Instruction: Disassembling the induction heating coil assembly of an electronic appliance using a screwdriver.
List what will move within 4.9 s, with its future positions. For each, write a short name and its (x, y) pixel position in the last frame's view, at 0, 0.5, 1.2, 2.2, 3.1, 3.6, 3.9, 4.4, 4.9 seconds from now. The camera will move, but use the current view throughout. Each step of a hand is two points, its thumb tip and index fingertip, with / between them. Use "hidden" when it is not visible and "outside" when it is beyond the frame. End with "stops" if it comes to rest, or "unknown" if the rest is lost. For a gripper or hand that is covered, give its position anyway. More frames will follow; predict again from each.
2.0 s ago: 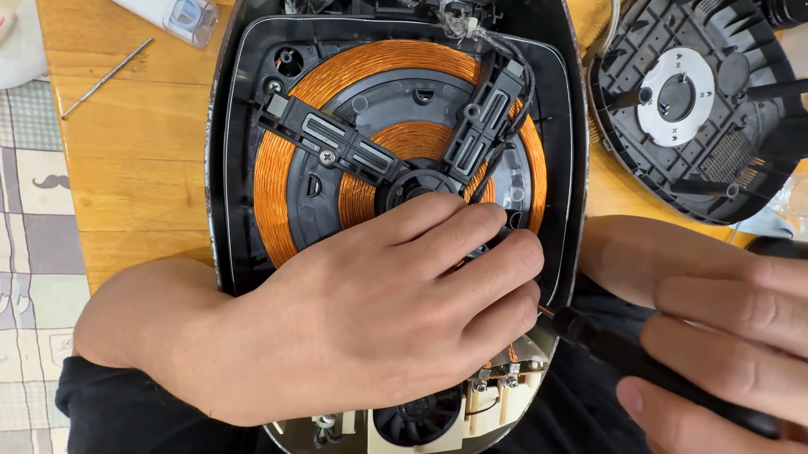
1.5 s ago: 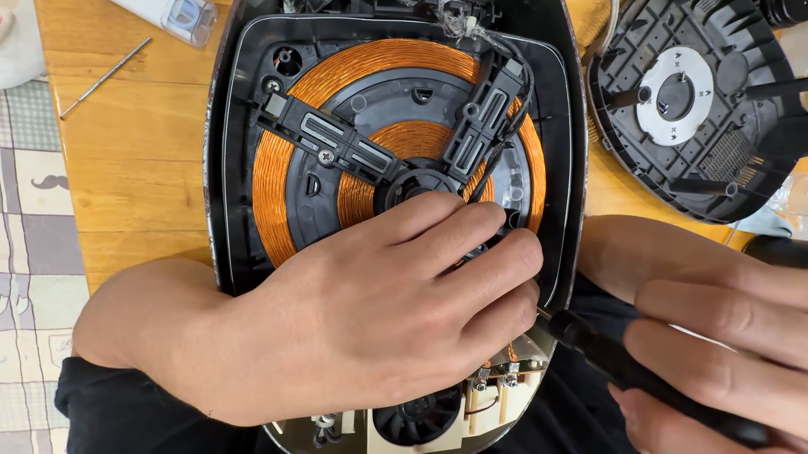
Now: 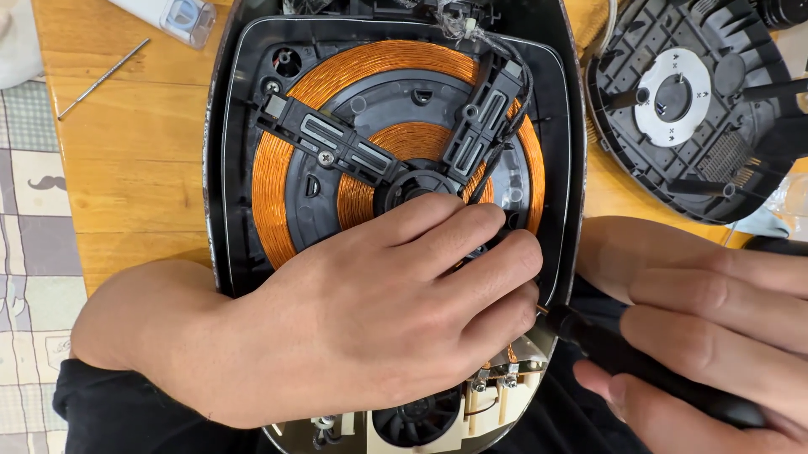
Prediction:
black-handled screwdriver: (635, 362) (636, 365) (607, 354) (606, 354) (609, 352) stops
right hand: (574, 370)/(635, 383) (598, 358)/(608, 340) (610, 391)/(600, 357) (617, 394)/(613, 371) (592, 357)/(623, 365) (617, 370)/(620, 370) (600, 362)/(627, 367) (594, 363)/(630, 363) (606, 373)/(631, 367)

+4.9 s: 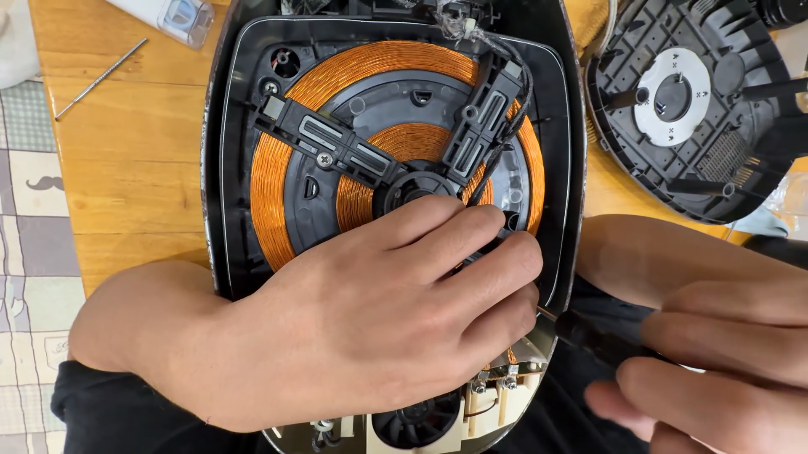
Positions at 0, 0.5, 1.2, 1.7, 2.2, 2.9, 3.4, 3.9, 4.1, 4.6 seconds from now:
black-handled screwdriver: (616, 351) (613, 351) (621, 350) (618, 345) (619, 349) (616, 349) (616, 356) (650, 383) (651, 373) (660, 351)
left hand: (505, 301)/(486, 297) (508, 300)/(483, 298) (511, 300)/(489, 294) (514, 306)/(489, 295) (513, 304)/(490, 295) (510, 299)/(485, 297) (511, 298)/(480, 297) (513, 310)/(491, 292) (513, 307)/(501, 299) (567, 325)/(530, 307)
right hand: (608, 375)/(633, 368) (591, 380)/(629, 368) (605, 367)/(633, 363) (617, 355)/(624, 363) (639, 369)/(625, 371) (628, 353)/(628, 385) (626, 421)/(599, 377) (561, 370)/(586, 345) (555, 391)/(620, 377) (687, 418)/(673, 310)

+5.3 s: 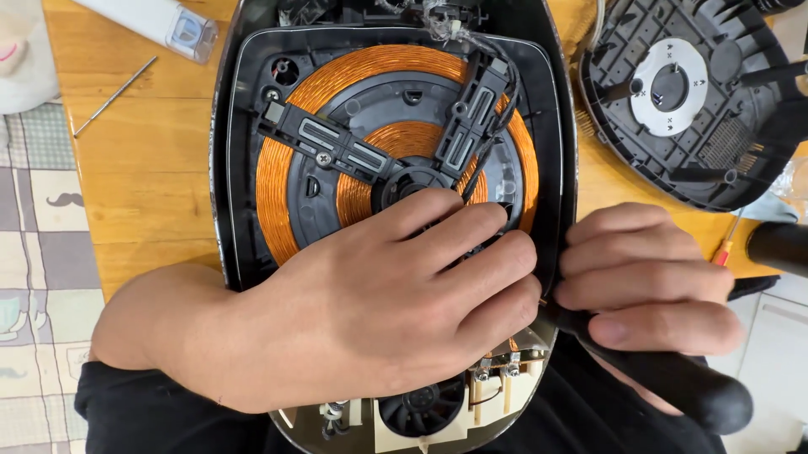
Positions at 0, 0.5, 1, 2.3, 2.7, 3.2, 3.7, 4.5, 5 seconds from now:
black-handled screwdriver: (631, 359) (610, 389) (614, 381) (635, 371) (638, 365) (629, 370) (631, 379) (640, 383) (643, 373)
right hand: (663, 366)/(612, 325) (621, 446)/(611, 358) (627, 422)/(656, 379) (704, 446)/(641, 360) (701, 408)/(606, 336) (693, 449)/(665, 361) (716, 432)/(751, 386) (596, 370)/(667, 375) (676, 417)/(624, 339)

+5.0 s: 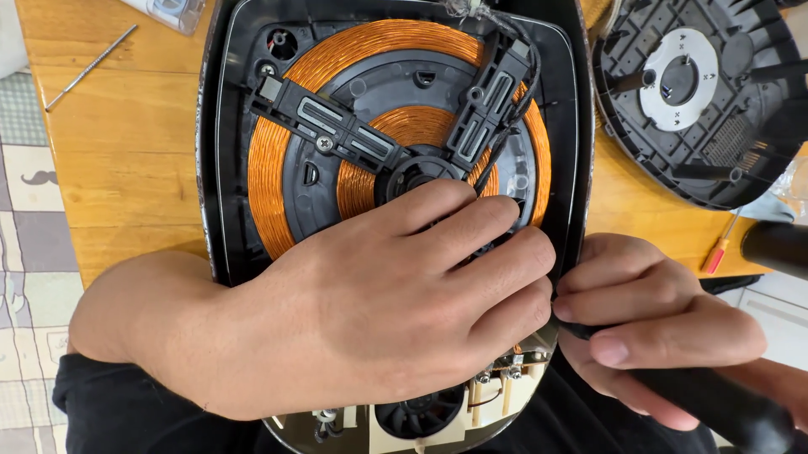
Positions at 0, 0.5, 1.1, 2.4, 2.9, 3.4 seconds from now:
black-handled screwdriver: (663, 382) (651, 387) (637, 393) hidden hidden (699, 324)
left hand: (520, 282)/(491, 292) (521, 286)/(502, 286) (513, 267)/(520, 273) (571, 254)/(533, 264) (567, 242)/(532, 250) (564, 248)/(521, 253)

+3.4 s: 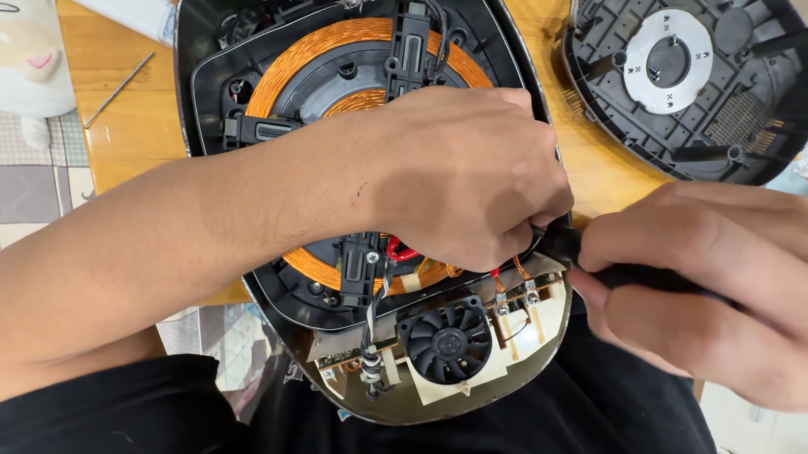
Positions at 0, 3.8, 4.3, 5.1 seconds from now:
black-handled screwdriver: (625, 275) hidden hidden (574, 313)
left hand: (520, 220)/(481, 227) (539, 222)/(505, 233) (530, 225)/(501, 234) (508, 237)/(490, 231)

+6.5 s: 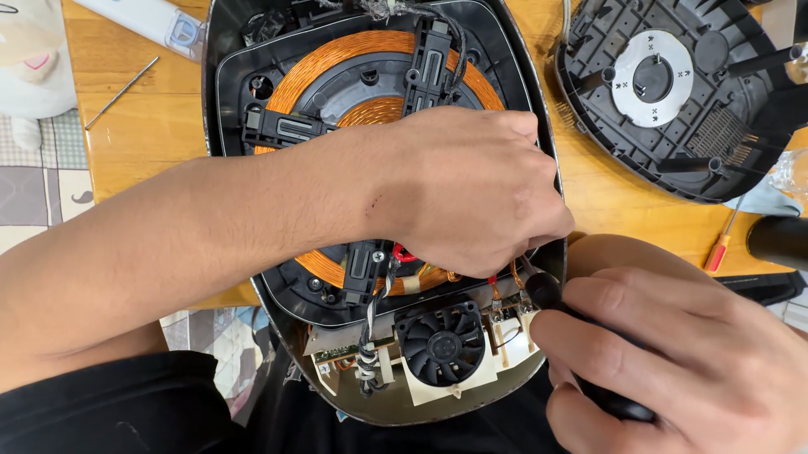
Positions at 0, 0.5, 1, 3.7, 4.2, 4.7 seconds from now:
black-handled screwdriver: (574, 323) (573, 333) (575, 314) (776, 212) (727, 30) (700, 28)
opened appliance with copper induction coil: (383, 182) (384, 180) (385, 182) (388, 187) (388, 187) (432, 198)
left hand: (503, 209)/(490, 235) (508, 214)/(493, 235) (514, 217)/(492, 238) (394, 60)/(389, 56) (198, 69)/(187, 58) (134, 117)/(127, 104)
right hand: (556, 365)/(587, 382) (534, 342)/(583, 371) (546, 356)/(570, 368) (668, 120)/(670, 87) (678, 59)/(681, 68) outside/(671, 4)

